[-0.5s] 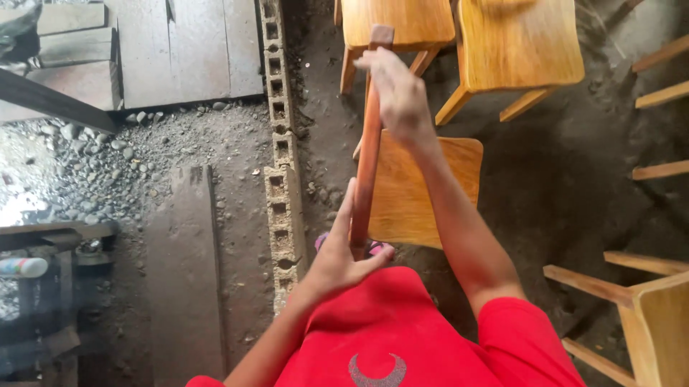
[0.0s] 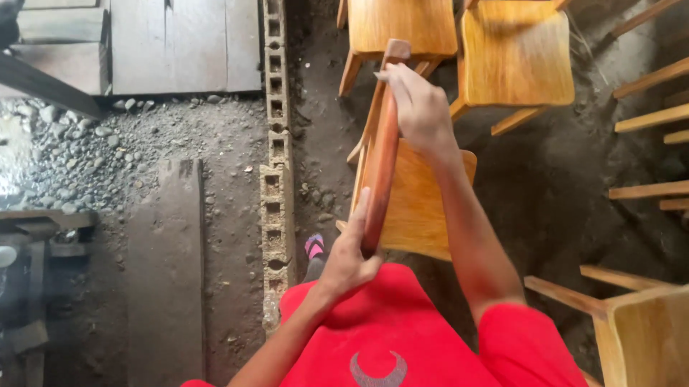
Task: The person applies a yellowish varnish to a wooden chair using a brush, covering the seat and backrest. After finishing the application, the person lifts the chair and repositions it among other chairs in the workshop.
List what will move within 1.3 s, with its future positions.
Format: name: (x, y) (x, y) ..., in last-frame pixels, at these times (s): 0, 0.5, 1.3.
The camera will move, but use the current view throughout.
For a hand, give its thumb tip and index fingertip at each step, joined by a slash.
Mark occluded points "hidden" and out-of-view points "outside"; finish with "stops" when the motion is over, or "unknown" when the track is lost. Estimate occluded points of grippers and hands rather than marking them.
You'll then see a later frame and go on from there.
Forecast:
small piece of sandpaper: (383, 76) (382, 90) (350, 224)
left hand: (380, 254)/(369, 193) (380, 256)/(370, 194) (359, 278)/(357, 243)
right hand: (388, 85)/(377, 77) (392, 104)/(378, 93) (374, 251)/(351, 231)

